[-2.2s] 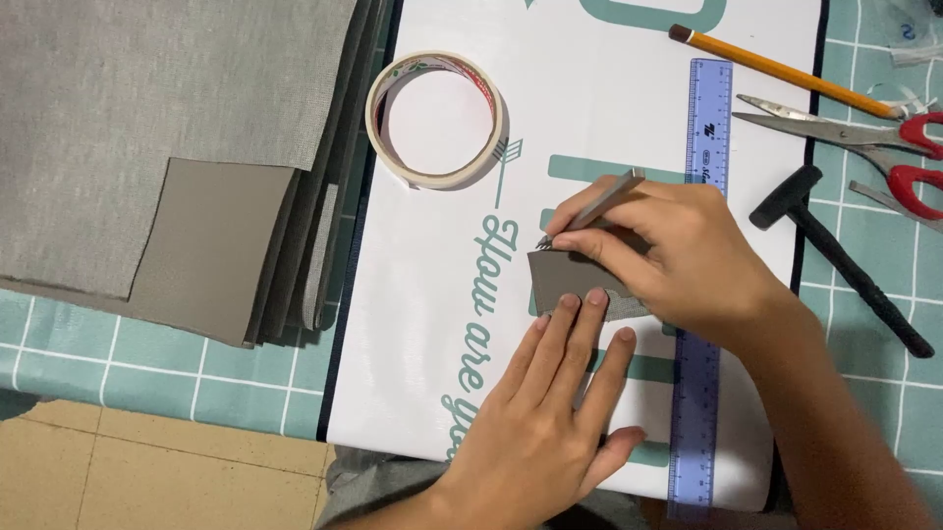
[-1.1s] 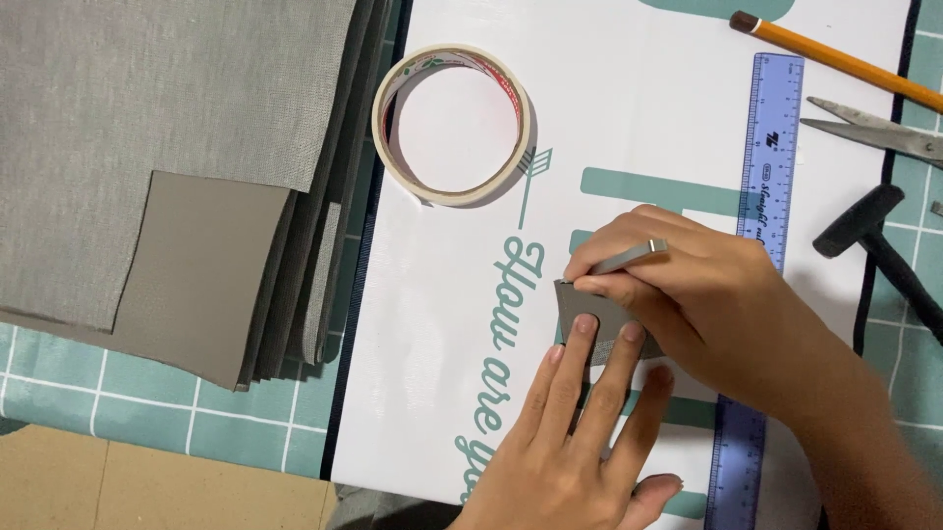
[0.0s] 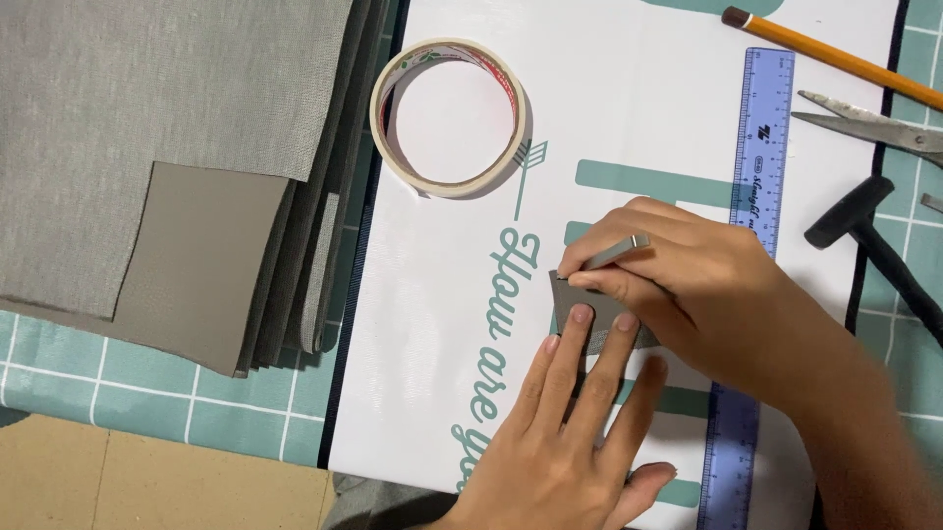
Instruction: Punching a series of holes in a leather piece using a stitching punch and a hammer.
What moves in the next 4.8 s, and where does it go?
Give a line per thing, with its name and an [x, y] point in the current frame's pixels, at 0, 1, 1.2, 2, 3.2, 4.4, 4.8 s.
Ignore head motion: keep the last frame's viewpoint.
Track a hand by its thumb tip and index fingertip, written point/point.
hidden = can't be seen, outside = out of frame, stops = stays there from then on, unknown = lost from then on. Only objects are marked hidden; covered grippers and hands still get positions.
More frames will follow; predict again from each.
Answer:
metal stitching punch: [606, 258] [601, 256] [611, 243] [596, 248] [640, 276] [715, 335] [698, 349]
small gray leather piece: [603, 311] [608, 310] [611, 310] [608, 309] [611, 336] [650, 272] [653, 272]
left hand: [682, 469]/[660, 367] [663, 453]/[644, 359] [660, 450]/[642, 357] [662, 451]/[645, 360] [644, 293]/[630, 270] [673, 473]/[660, 398] [673, 470]/[665, 393]
right hand: [598, 274]/[575, 289] [587, 277]/[600, 286] [608, 258]/[598, 264] [598, 267]/[590, 271] [645, 271]/[634, 301] [670, 314]/[664, 310] [652, 332]/[650, 316]

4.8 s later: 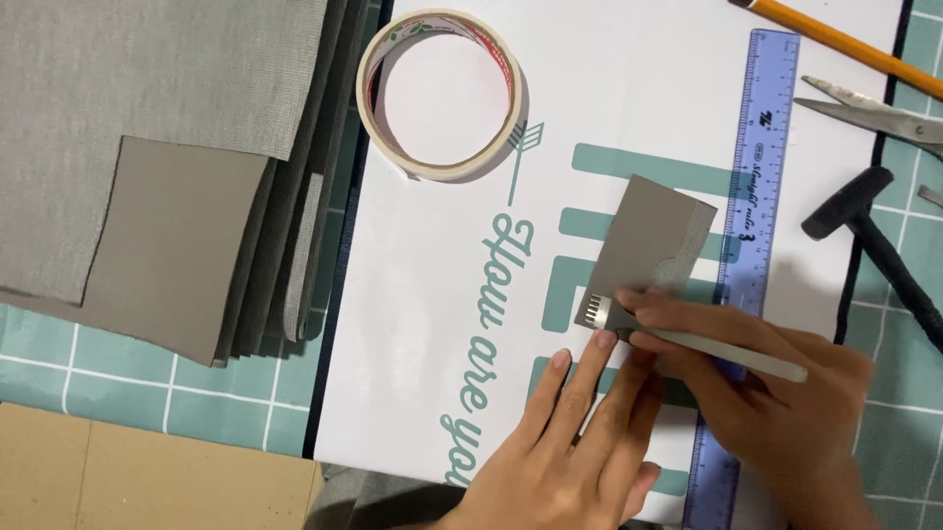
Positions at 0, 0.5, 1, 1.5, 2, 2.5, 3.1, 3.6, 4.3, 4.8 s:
metal stitching punch: [693, 342] [691, 348] [692, 349] [692, 348] [690, 350] [683, 357] [675, 358] [675, 362] [672, 364] [671, 350]
right hand: [646, 324]/[645, 307] [643, 331]/[646, 304] [640, 332]/[640, 315] [643, 331]/[643, 317] [642, 330]/[635, 322] [642, 353]/[625, 318] [635, 341]/[617, 310] [630, 356]/[617, 313] [627, 361]/[612, 313] [629, 346]/[617, 308]

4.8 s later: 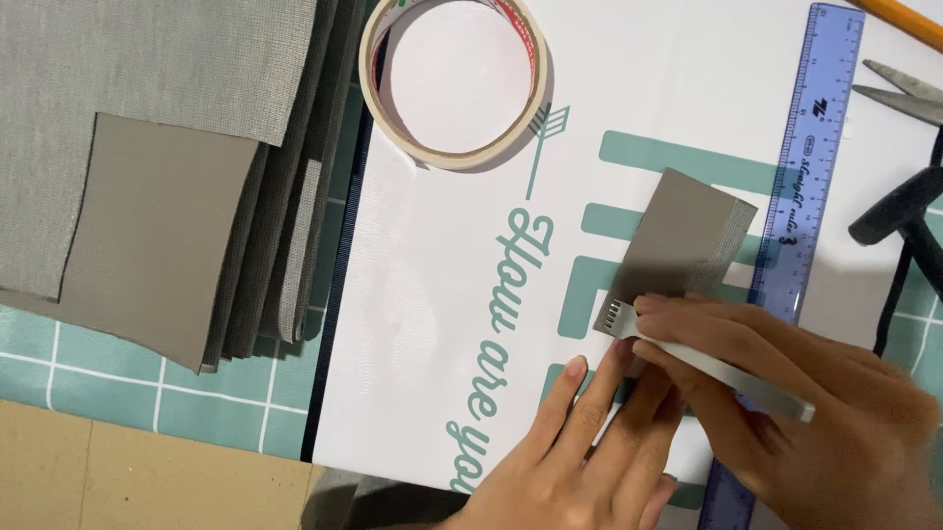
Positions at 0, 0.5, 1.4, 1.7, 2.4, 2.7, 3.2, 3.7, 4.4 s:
metal stitching punch: [707, 365] [704, 353] [702, 375] [703, 371] [713, 340] [708, 340] [706, 328] [702, 338] [726, 386]
right hand: [659, 357]/[647, 315] [652, 329]/[641, 306] [653, 344]/[638, 321] [654, 334]/[640, 319] [658, 315]/[645, 312] [649, 317]/[642, 315] [649, 308]/[645, 307] [649, 324]/[640, 304] [656, 355]/[664, 336]

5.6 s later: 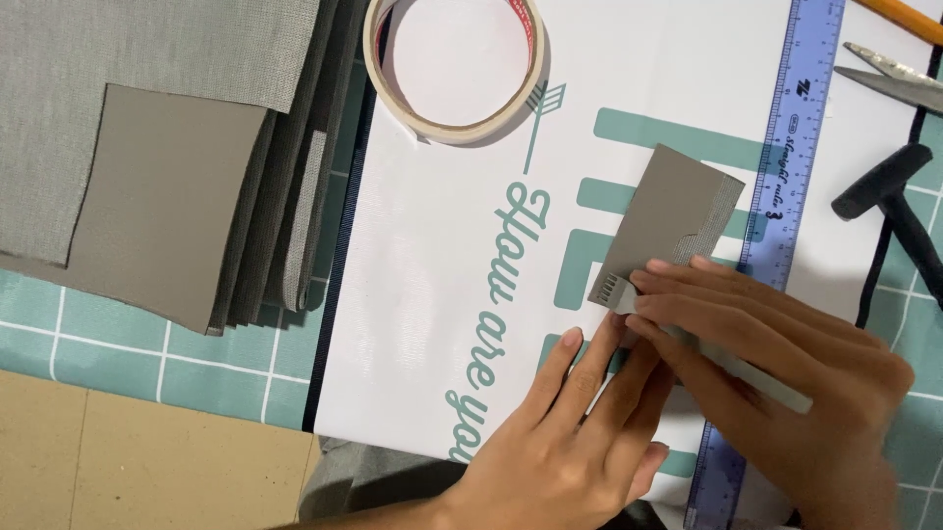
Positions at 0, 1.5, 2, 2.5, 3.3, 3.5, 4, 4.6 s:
metal stitching punch: [706, 349] [701, 319] [700, 333] [677, 300] [664, 287] [674, 285] [635, 277] [616, 234]
left hand: [670, 443]/[659, 372] [677, 451]/[662, 371] [674, 450]/[661, 375] [631, 455]/[650, 388] [688, 330]/[711, 280] [683, 314]/[678, 292] [645, 298]/[664, 263] [641, 264]/[643, 240]
right hand: [644, 314]/[640, 302] [641, 295]/[643, 277] [647, 297]/[648, 288] [635, 287]/[627, 296] [654, 340]/[693, 264] [874, 285]/[915, 235] [627, 310]/[648, 274] [630, 322]/[675, 264]

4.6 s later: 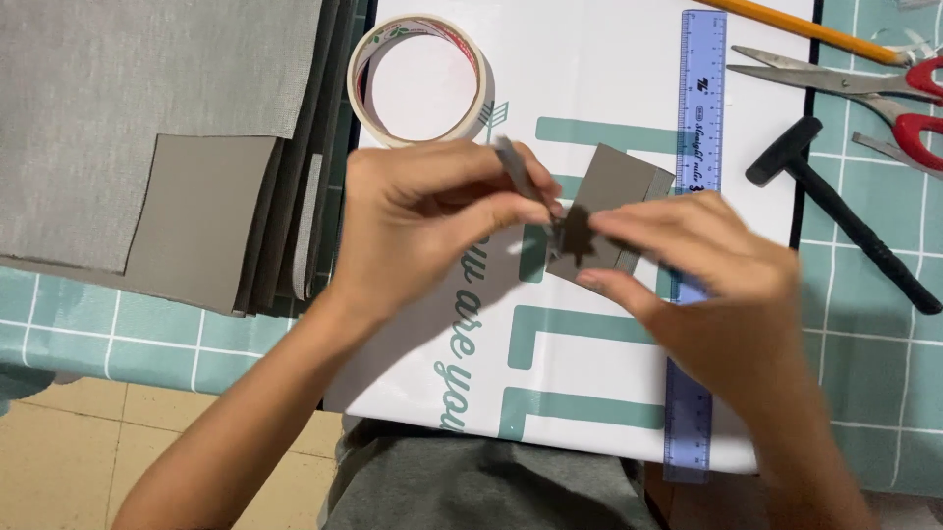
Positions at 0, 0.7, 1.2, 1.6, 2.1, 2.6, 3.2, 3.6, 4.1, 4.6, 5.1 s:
metal stitching punch: [529, 191] [780, 227] [659, 265] [647, 281] [641, 282] [638, 282] [641, 281] [636, 281] [639, 285] [639, 287] [632, 269]
left hand: [550, 212]/[550, 194] [629, 397]/[618, 312] [631, 377]/[615, 310] [639, 383]/[608, 322] [638, 382]/[605, 332] [638, 379]/[603, 333] [634, 384]/[603, 334] [634, 381]/[605, 328] [633, 382]/[605, 329] [636, 380]/[602, 335] [635, 380]/[599, 335]
right hand: [576, 281]/[599, 225] [722, 238]/[747, 225] [595, 260]/[615, 255] [581, 272]/[601, 248] [576, 276]/[596, 249] [574, 265]/[593, 250] [579, 258]/[594, 249] [572, 261]/[583, 249] [574, 266]/[585, 257] [581, 261]/[587, 257] [584, 244]/[580, 249]

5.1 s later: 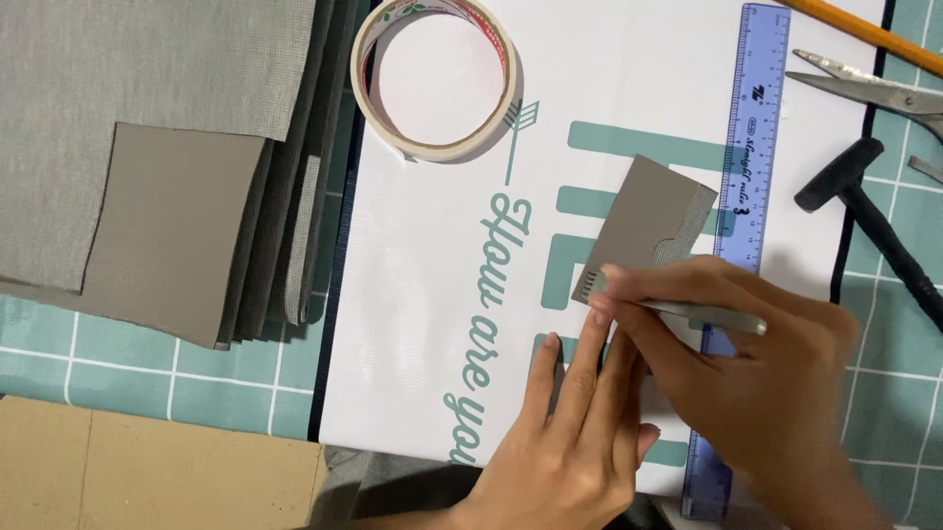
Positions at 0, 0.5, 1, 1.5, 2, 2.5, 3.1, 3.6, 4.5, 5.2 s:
metal stitching punch: [676, 308] [652, 293] [695, 298] [673, 290] [649, 311] [654, 311] [648, 313] [641, 323] [642, 307] [647, 309]
small gray leather piece: [645, 238] [642, 250] [642, 250] [642, 250] [642, 250] [642, 250] [643, 243] [643, 243] [641, 245] [654, 261]
left hand: [668, 426]/[623, 366] [608, 414]/[606, 391] [668, 275]/[693, 308] [691, 318]/[689, 318] outside [594, 519]/[603, 501] [575, 309]/[598, 211] [576, 303]/[585, 237] [574, 307]/[589, 235] [621, 328]/[646, 294]
right hand: [620, 273]/[617, 280] [590, 277]/[600, 278] [631, 311]/[688, 241] [696, 299]/[739, 278] [738, 364]/[713, 314] [716, 351]/[721, 322] [653, 322]/[701, 327] [645, 344]/[705, 333] [652, 300]/[704, 325] [780, 330]/[874, 225]

